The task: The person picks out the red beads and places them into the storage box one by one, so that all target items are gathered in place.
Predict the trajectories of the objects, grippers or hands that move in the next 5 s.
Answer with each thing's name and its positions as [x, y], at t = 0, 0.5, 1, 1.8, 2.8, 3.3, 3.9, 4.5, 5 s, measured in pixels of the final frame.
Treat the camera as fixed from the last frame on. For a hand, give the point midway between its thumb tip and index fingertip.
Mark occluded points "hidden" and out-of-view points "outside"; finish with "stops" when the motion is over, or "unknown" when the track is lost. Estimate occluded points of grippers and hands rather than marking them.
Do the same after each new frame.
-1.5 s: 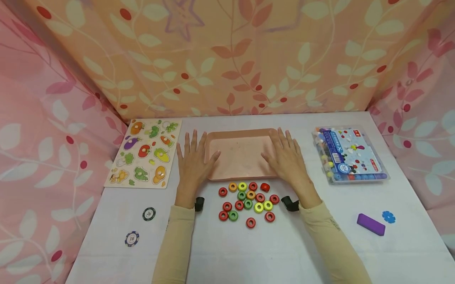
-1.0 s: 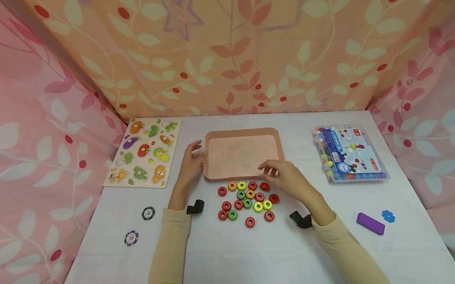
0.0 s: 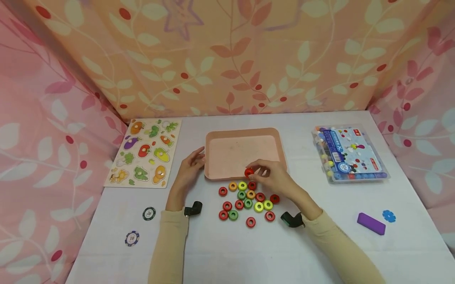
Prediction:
red ring bead: [249, 172] [234, 161] [220, 156] stops
red ring bead: [223, 191] [223, 191] [223, 191] [222, 192] [229, 157] stops
red ring bead: [239, 204] [239, 204] [239, 204] [239, 204] [239, 204] [239, 204] [239, 204] [238, 177] [239, 160]
right hand: [247, 174] [232, 161] [229, 162] [220, 194] [232, 158] [231, 179] [237, 207] [235, 181] [238, 161]

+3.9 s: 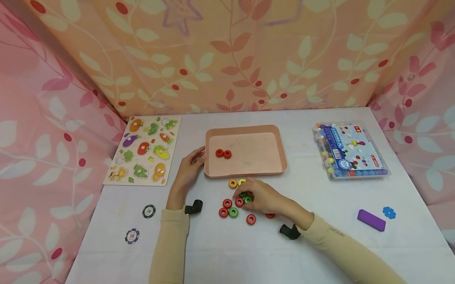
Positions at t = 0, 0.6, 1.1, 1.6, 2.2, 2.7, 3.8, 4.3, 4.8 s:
red ring bead: [239, 202] [238, 175] [239, 158] [230, 160] stops
red ring bead: [227, 203] [227, 203] [227, 203] [227, 203] [227, 203] [227, 194] [239, 160] [225, 165] [225, 165]
right hand: [237, 205] [235, 179] [237, 159] [231, 168] [227, 205] [225, 196] [242, 162] [263, 185] [273, 194]

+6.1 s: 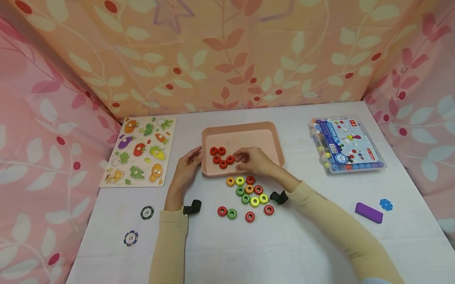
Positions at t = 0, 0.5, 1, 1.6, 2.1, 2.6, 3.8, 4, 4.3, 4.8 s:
red ring bead: [269, 209] [269, 209] [269, 210] [260, 181] [248, 153] [242, 153] stops
red ring bead: [258, 189] [258, 189] [258, 189] [258, 189] [258, 189] [258, 189] [259, 189] [259, 189] [257, 178] [252, 150]
right hand: [234, 163] [246, 188] [266, 212] [259, 185] [246, 155] [241, 155] [257, 191] [257, 191] [256, 182] [251, 152]

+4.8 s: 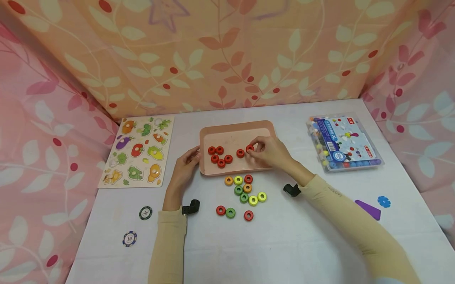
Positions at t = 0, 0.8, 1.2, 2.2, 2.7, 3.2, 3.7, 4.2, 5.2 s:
red ring bead: [220, 211] [220, 211] [220, 211] [233, 164] [252, 152] [247, 156] [240, 160] stops
red ring bead: [248, 179] [248, 179] [248, 179] [248, 179] [248, 179] [248, 179] [248, 179] [253, 182] [245, 153]
right hand: [249, 151] [238, 159] [218, 199] [231, 167] [250, 154] [247, 158] [248, 181] [251, 184] [249, 157]

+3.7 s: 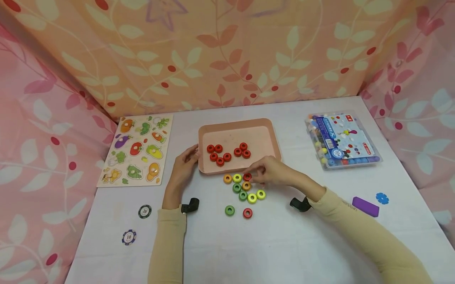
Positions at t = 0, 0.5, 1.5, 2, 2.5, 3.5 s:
red ring bead: [247, 177] [251, 181] [244, 152] stops
red ring bead: [247, 213] [247, 213] [247, 213] [247, 213] [247, 213] [243, 157]
right hand: [246, 179] [250, 182] [247, 155] [240, 186] [243, 215] [242, 158]

